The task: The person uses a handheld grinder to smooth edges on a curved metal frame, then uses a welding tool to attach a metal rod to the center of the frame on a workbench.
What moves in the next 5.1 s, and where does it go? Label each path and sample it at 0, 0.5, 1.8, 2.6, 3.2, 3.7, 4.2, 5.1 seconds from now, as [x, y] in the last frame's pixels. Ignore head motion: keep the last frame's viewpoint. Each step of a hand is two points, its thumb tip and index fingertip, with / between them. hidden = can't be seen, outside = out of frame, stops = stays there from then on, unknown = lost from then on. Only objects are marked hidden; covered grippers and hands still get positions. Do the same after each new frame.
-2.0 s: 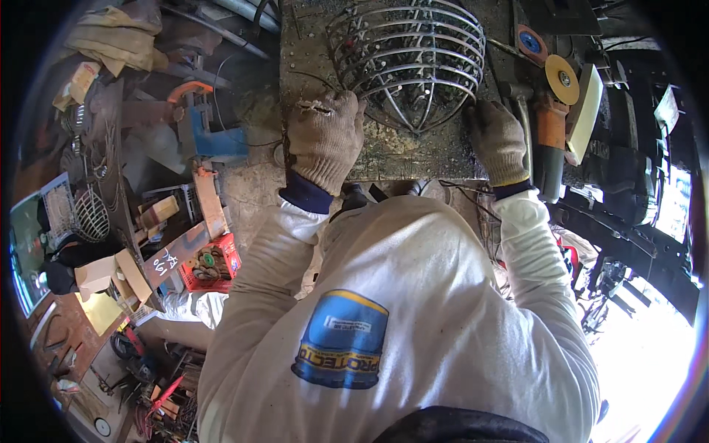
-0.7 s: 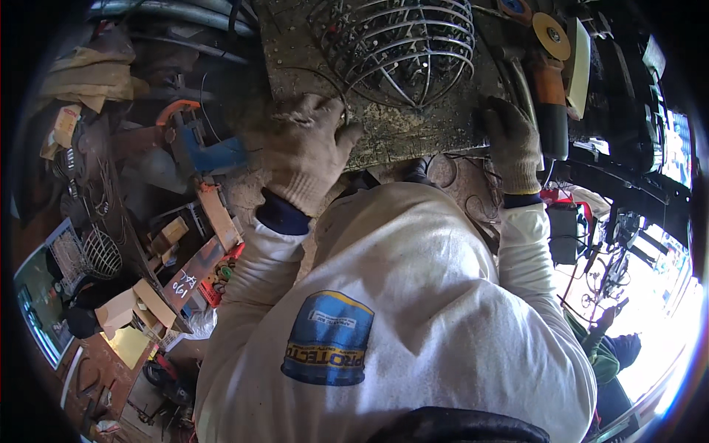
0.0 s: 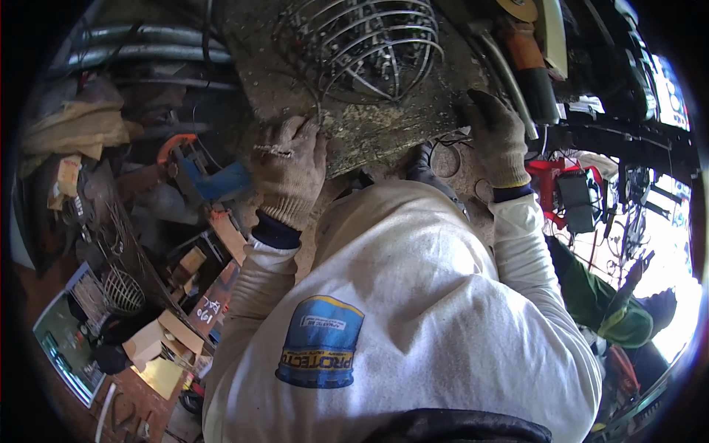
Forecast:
short curved metal wire: [319, 113] [317, 97] [314, 112] [304, 131] [308, 128] [312, 121] stops
left hand: [319, 138]/[315, 124] [323, 114]/[316, 99] [319, 126]/[308, 118] [304, 152]/[297, 137] [309, 144]/[302, 129] [317, 142]/[312, 128] stops
right hand: [469, 105]/[472, 94] [457, 89]/[455, 79] [447, 75]/[442, 58] [481, 95]/[477, 77] [477, 89]/[480, 74] [475, 80]/[471, 66] [467, 88]/[463, 70] [474, 80]/[480, 61]

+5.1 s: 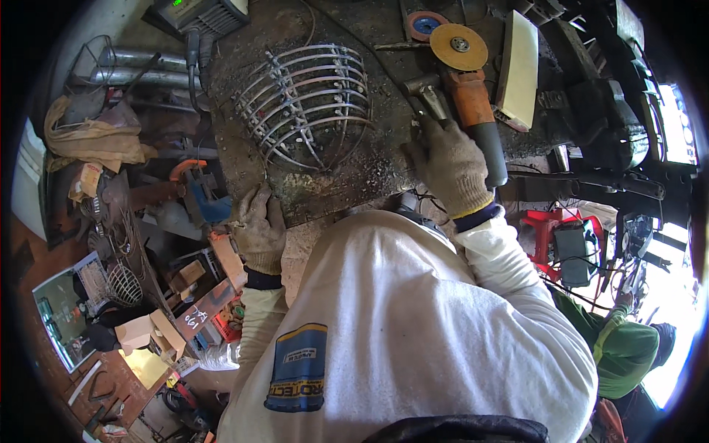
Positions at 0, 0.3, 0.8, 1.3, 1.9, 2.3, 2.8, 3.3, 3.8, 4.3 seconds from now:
straight thin metal rod: hidden hidden hidden hidden [550, 13] [403, 121] [303, 183] [315, 177] [316, 163] [315, 162]
left hand: [272, 200]/[268, 187] [272, 200]/[266, 187] [272, 197]/[268, 185] [269, 201]/[263, 192] [268, 210]/[250, 195] [339, 213]/[332, 171] [288, 285]/[280, 249] [326, 279]/[305, 242] [327, 259]/[309, 222] [325, 257]/[307, 223]
right hand: [413, 144]/[425, 121] [406, 151]/[420, 141] [500, 28]/[503, 29] [470, 27]/[476, 26] outside [376, 138]/[371, 139] [374, 136]/[379, 121] [366, 131]/[370, 125] stops

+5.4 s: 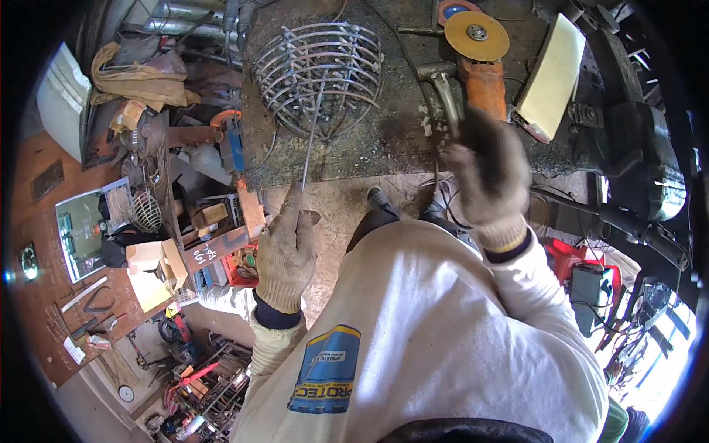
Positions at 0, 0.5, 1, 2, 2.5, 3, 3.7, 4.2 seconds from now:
left hand: [303, 216]/[298, 185] [306, 210]/[296, 179] [313, 208]/[304, 175] [316, 213]/[312, 188] [312, 216]/[308, 193] stops
right hand: [450, 149]/[470, 113] [603, 212]/[611, 224] [616, 203]/[625, 228] [524, 168]/[542, 154] [369, 105]/[380, 88] [376, 101]/[380, 91] [378, 98]/[384, 91] [386, 105]/[394, 88]

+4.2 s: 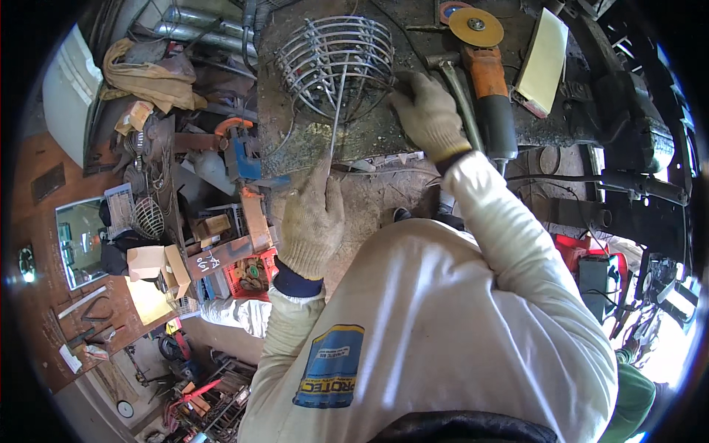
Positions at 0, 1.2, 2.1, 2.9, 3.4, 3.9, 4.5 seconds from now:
straight thin metal rod: [338, 111] [339, 109] [339, 113] [334, 119] stops
welding electrode holder with electrode: [640, 185] [647, 183] [657, 190] [581, 118] [529, 109] [515, 101] [511, 95]
left hand: [335, 191]/[328, 175] [338, 183]/[331, 146] [335, 186]/[324, 148] [325, 185]/[327, 159] [321, 190]/[320, 160] [323, 190]/[319, 161] [327, 195]/[323, 161]
right hand: [398, 93]/[404, 79] [613, 160]/[624, 175] [635, 180]/[645, 171] [576, 168]/[567, 149] [536, 149]/[525, 141] [527, 137]/[512, 122] [521, 129]/[507, 118]

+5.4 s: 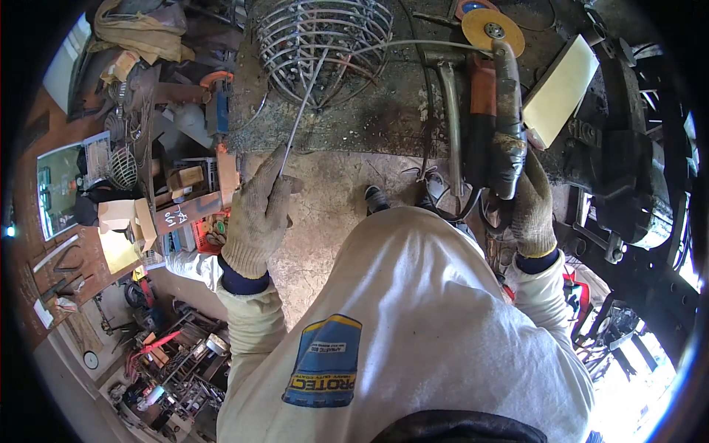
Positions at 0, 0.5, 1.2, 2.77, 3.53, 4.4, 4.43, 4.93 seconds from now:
welding electrode holder with electrode: [507, 122] [512, 124] [504, 122] [521, 132] [505, 128] [532, 139] [528, 138] [504, 135]
left hand: [283, 181]/[284, 149] [281, 181]/[282, 148] [283, 184]/[283, 150] [283, 198]/[289, 157] [285, 185]/[288, 150] [284, 192]/[286, 157] stops
right hand: [509, 163]/[496, 147] [517, 165]/[506, 147] [508, 163]/[499, 146] [497, 192]/[499, 164] [510, 169]/[501, 149] [508, 186]/[507, 164] [506, 188]/[506, 164] [505, 176]/[495, 158]

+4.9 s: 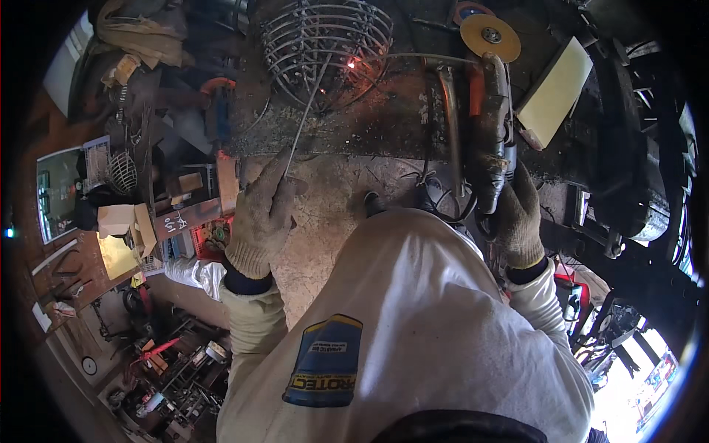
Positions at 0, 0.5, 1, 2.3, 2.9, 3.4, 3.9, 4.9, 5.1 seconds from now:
welding electrode holder with electrode: [494, 133] [489, 133] hidden [483, 138] [509, 136] [480, 135] stops
left hand: [283, 192]/[288, 160] [286, 183]/[289, 150] [288, 183]/[291, 153] [289, 182]/[292, 153] [289, 194]/[291, 162] [285, 178]/[288, 144] [285, 181]/[288, 151] [281, 180]/[284, 147] [283, 180]/[284, 146]
right hand: [496, 172]/[486, 156] [496, 172]/[487, 157] [494, 176]/[485, 161] [490, 170]/[474, 157] [484, 184]/[486, 162] [483, 177]/[476, 159] stops

